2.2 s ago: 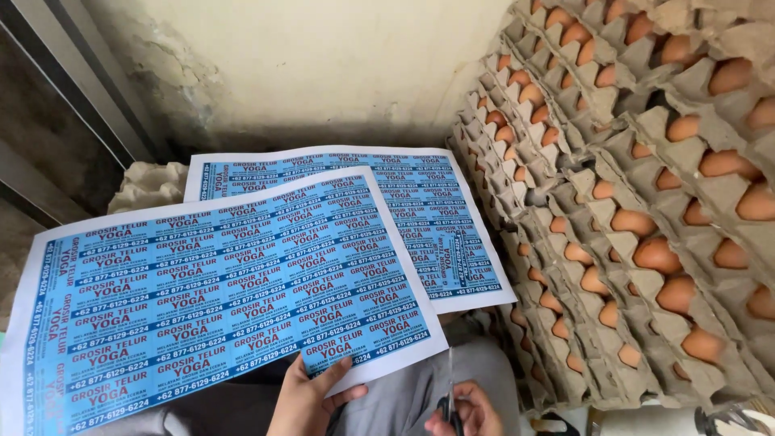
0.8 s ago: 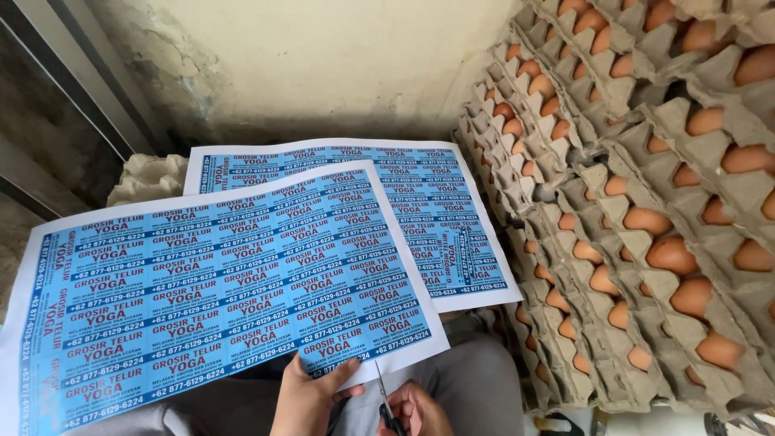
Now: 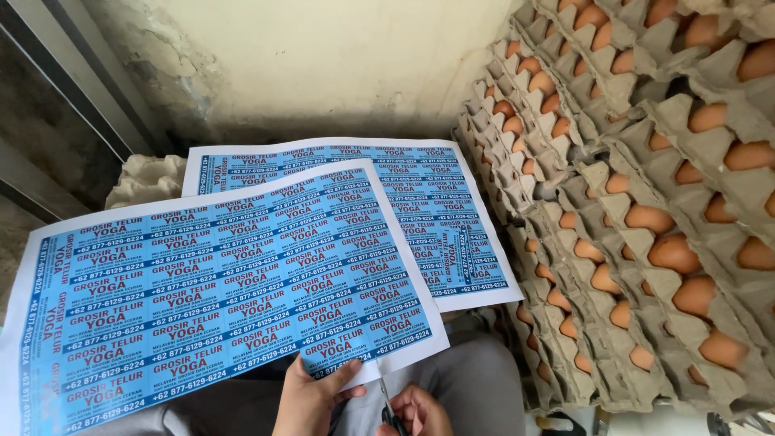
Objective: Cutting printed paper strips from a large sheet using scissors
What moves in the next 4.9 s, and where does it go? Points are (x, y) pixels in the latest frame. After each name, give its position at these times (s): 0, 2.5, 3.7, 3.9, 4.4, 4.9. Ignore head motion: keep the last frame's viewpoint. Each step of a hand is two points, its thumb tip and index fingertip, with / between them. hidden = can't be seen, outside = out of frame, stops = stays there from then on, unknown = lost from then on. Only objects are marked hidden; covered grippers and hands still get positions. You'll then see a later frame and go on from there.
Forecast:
left hand: (358, 363)/(343, 343) (343, 344)/(339, 361) (341, 341)/(335, 338) stops

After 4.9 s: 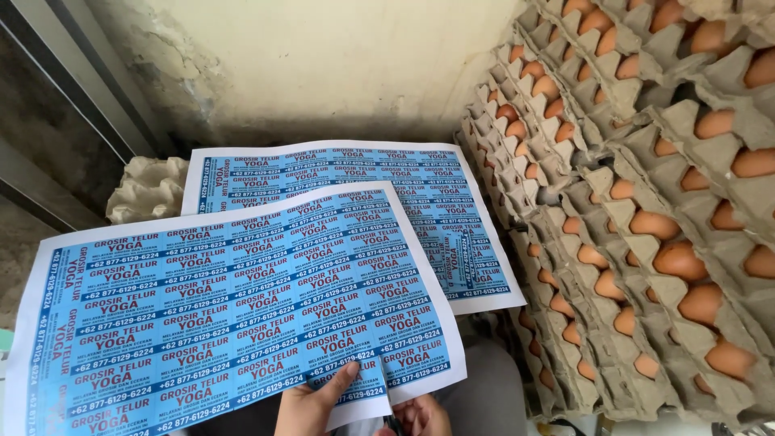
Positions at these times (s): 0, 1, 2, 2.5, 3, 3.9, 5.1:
black-handled scissors: (394, 424) (395, 418) (465, 348) (505, 308) (512, 296) (498, 350) (445, 394)
large sheet of blue printed labels: (239, 315) (241, 315) (242, 313) (262, 296) (289, 286) (306, 270) (294, 271)
left hand: (355, 364)/(348, 356) (356, 364)/(348, 354) (343, 338)/(335, 348) (351, 333)/(318, 373) (281, 332)/(277, 342) (316, 371)/(235, 338) (351, 388)/(343, 343)

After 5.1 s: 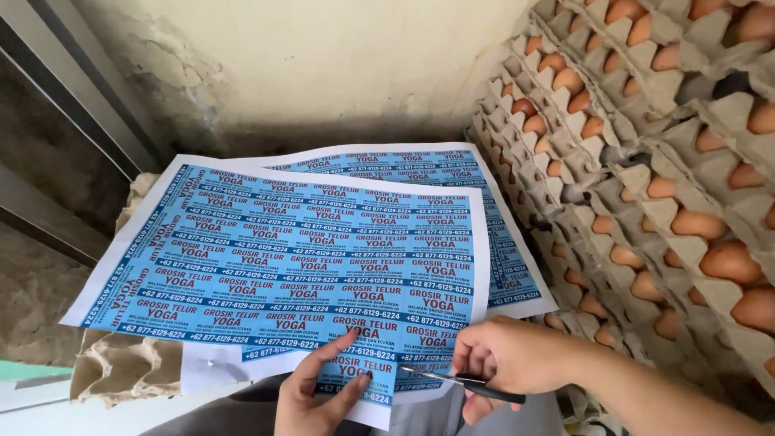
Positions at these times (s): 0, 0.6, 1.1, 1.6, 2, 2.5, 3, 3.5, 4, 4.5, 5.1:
black-handled scissors: (466, 383) (463, 378) (456, 381) (455, 380) (452, 380) (451, 380) (449, 381) (444, 381) (437, 382) stops
right hand: (465, 420)/(459, 380) (462, 412)/(451, 377) (451, 407)/(447, 381) (450, 411)/(445, 383) (452, 415)/(443, 381) (443, 400)/(443, 383) (453, 392)/(443, 381) (443, 415)/(440, 376) (435, 418)/(429, 379) stops

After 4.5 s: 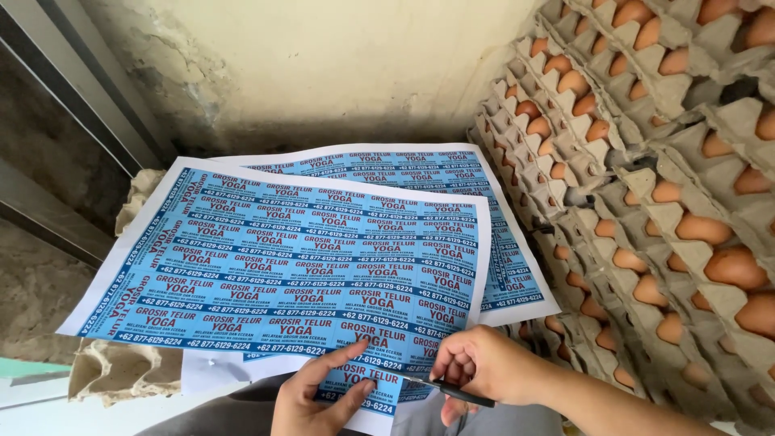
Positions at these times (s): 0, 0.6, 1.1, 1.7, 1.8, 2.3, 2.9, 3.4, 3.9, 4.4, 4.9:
black-handled scissors: (443, 388) (442, 387) (441, 391) (440, 394) (439, 395) (437, 395) (434, 396) (433, 394) stops
right hand: (439, 422)/(437, 386) (441, 422)/(437, 383) (440, 429)/(431, 388) (438, 429)/(432, 390) (436, 430)/(429, 390) (434, 429)/(428, 393) (431, 431)/(425, 392) (429, 428)/(425, 391) (428, 427)/(423, 389) (430, 422)/(425, 388) (427, 430)/(419, 393)

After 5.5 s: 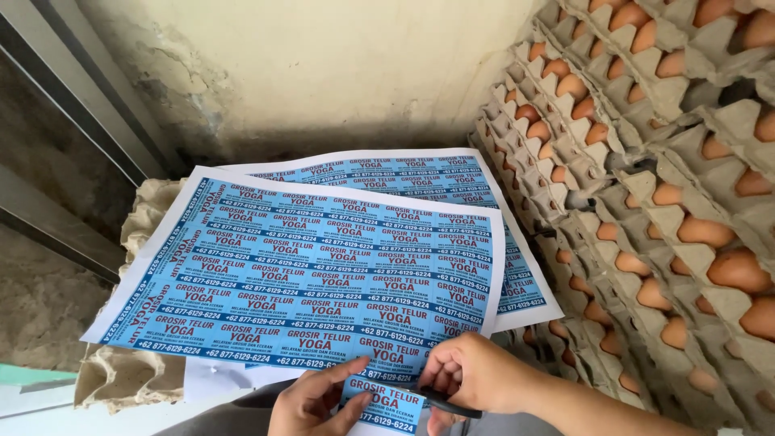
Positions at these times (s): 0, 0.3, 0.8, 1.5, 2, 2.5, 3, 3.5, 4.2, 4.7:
black-handled scissors: (431, 397) (430, 397) (427, 398) (423, 396) (421, 396) (532, 387) (505, 369) (513, 367) (497, 243) (471, 340)
large sheet of blue printed labels: (318, 276) (318, 277) (322, 279) (323, 279) (324, 277) (314, 276) (296, 305) (292, 318) (291, 289) (274, 314)
small blue label with white margin: hidden hidden hidden hidden (382, 409) (378, 404) (401, 412) (402, 405) (400, 385) (390, 337)
left hand: (369, 400)/(363, 359) (370, 400)/(364, 359) (373, 402)/(366, 360) (374, 402)/(366, 360) (374, 401)/(366, 359) (367, 398)/(346, 343) (385, 409)/(366, 356) (365, 410)/(353, 354) (379, 388)/(351, 328) (370, 353)/(350, 334)
right hand: (430, 431)/(423, 393) (427, 428)/(421, 392) (424, 432)/(418, 394) (419, 429)/(416, 394) (412, 427)/(409, 394) (515, 391)/(508, 354) (495, 375)/(492, 352) (485, 376)/(492, 343) (485, 260)/(497, 229) (446, 358)/(452, 315)

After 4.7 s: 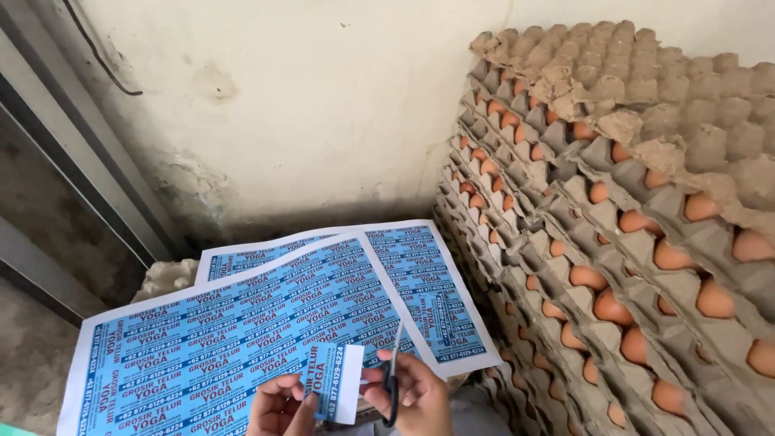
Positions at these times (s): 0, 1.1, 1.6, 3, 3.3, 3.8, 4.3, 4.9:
black-handled scissors: (391, 375) outside outside stops
small blue label with white margin: (333, 381) (305, 406) (307, 402) (311, 404) (316, 409) (315, 410) (311, 416) (317, 422)
left hand: (314, 396)/(298, 379) outside/(301, 405) outside/(307, 402) outside/(311, 403) outside/(315, 408) outside/(315, 411) (306, 434)/(299, 399) outside/(304, 405)
right hand: (366, 391)/(378, 356) outside outside outside outside outside outside outside

